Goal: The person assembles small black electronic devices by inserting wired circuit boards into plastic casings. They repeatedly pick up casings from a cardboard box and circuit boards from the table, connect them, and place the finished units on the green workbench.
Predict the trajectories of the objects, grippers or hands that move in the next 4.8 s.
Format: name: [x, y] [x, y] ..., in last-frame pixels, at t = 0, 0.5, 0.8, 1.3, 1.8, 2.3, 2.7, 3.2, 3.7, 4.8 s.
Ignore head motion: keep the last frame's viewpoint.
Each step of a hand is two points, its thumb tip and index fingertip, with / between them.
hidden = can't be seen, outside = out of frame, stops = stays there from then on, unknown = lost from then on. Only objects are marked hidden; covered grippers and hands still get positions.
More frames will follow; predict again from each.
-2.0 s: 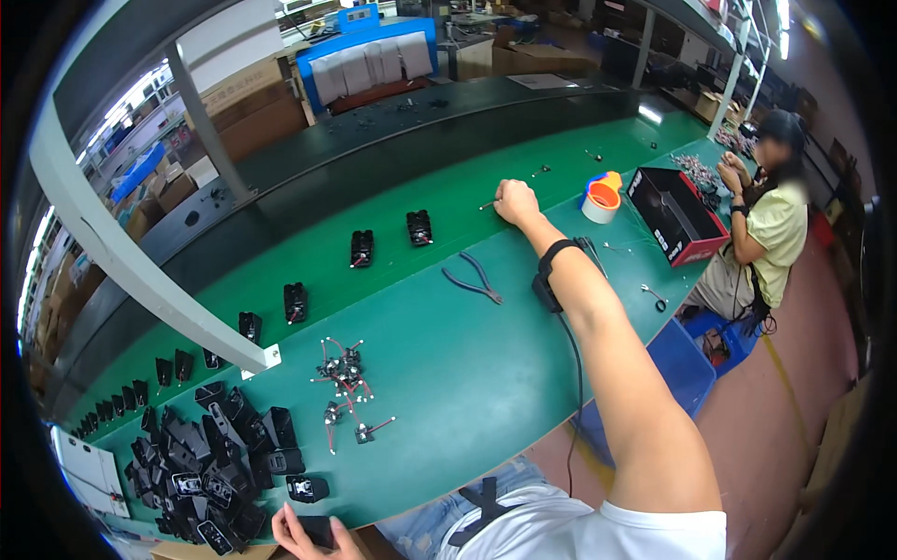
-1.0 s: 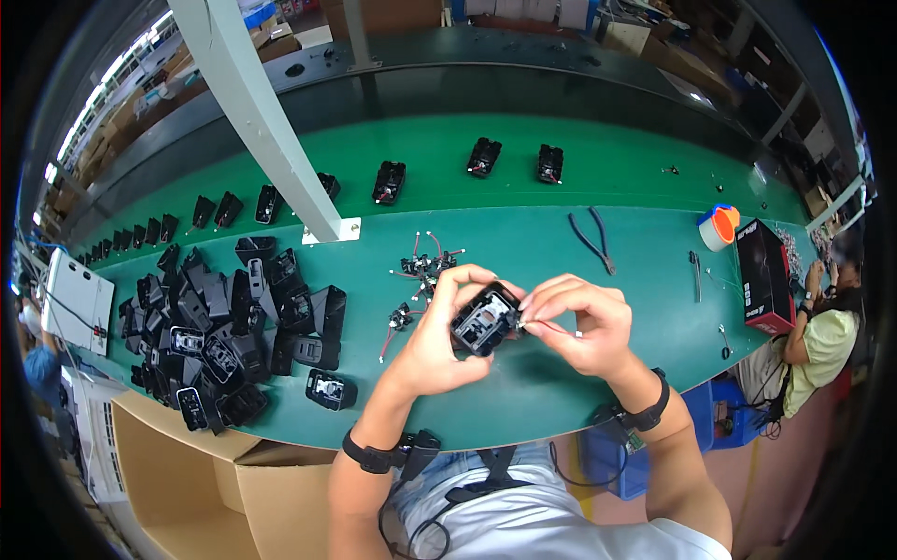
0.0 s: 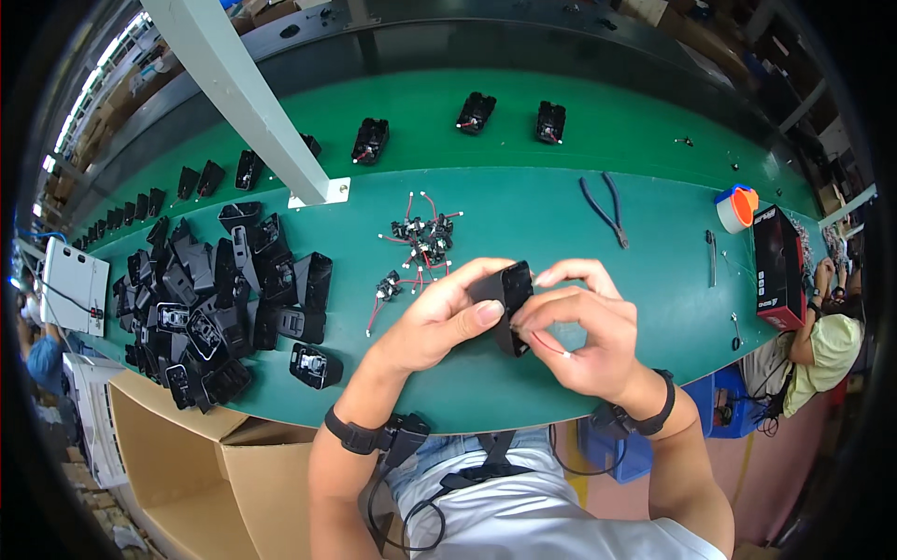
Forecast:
black plastic casing: [505, 305] [503, 298] [492, 288] [472, 281] [580, 125] [543, 128] stops
black plastic casing: [315, 365] [315, 365] [315, 365] [315, 365] [315, 365] [315, 365] [320, 378] [362, 343] [449, 266] [562, 371]
small wired circuit board: [520, 329] [520, 315] [509, 313] [476, 302] [535, 199] [566, 139] [566, 139] [566, 139] [566, 139] hidden
small wired circuit board: [687, 141] [687, 141] [687, 141] [687, 141] [687, 141] [687, 141] [666, 145] [594, 176] [492, 243] [470, 65]
left hand: [495, 309]/[518, 268] [495, 296]/[519, 263] [470, 273]/[507, 246] [432, 262]/[490, 232] [382, 349]/[375, 317] [347, 386]/[285, 359] [339, 377]/[304, 364] [400, 356]/[359, 312] [473, 286]/[463, 238] [602, 336]/[590, 344]
right hand: [530, 328]/[533, 327] [514, 347]/[514, 316] [495, 335]/[507, 302] [475, 339]/[470, 297] [578, 154]/[579, 137] [622, 144]/[618, 116] [659, 148]/[665, 134] [596, 181]/[579, 165] [490, 228]/[481, 215] [452, 62]/[455, 58]

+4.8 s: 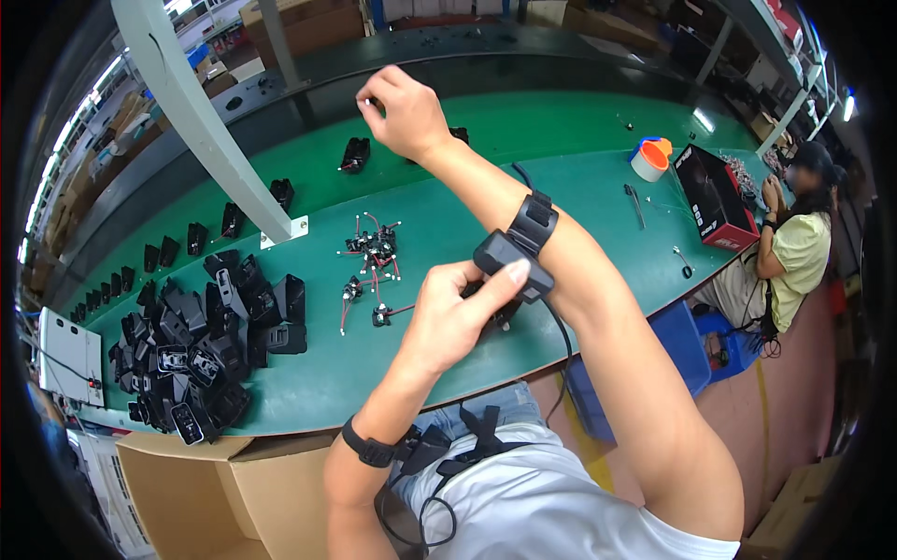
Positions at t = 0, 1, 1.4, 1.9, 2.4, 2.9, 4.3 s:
black plastic casing: [496, 307] [271, 191] [274, 257] [289, 352] [315, 442] [352, 371] [420, 253]
small wired circuit board: [374, 104] [367, 344] [367, 329] [368, 315] [429, 295] [390, 312] [437, 245]
left hand: [517, 266]/[519, 286] [293, 161]/[278, 160] [342, 168]/[328, 159] [345, 172]/[306, 153] [369, 426]/[342, 387] [398, 358]/[370, 325] [447, 311]/[434, 231]
right hand: [364, 105]/[366, 102] [404, 335]/[402, 327] [385, 321]/[386, 318] [405, 276]/[400, 268] [449, 253]/[452, 253] [421, 273]/[423, 272] [451, 271]/[451, 260]

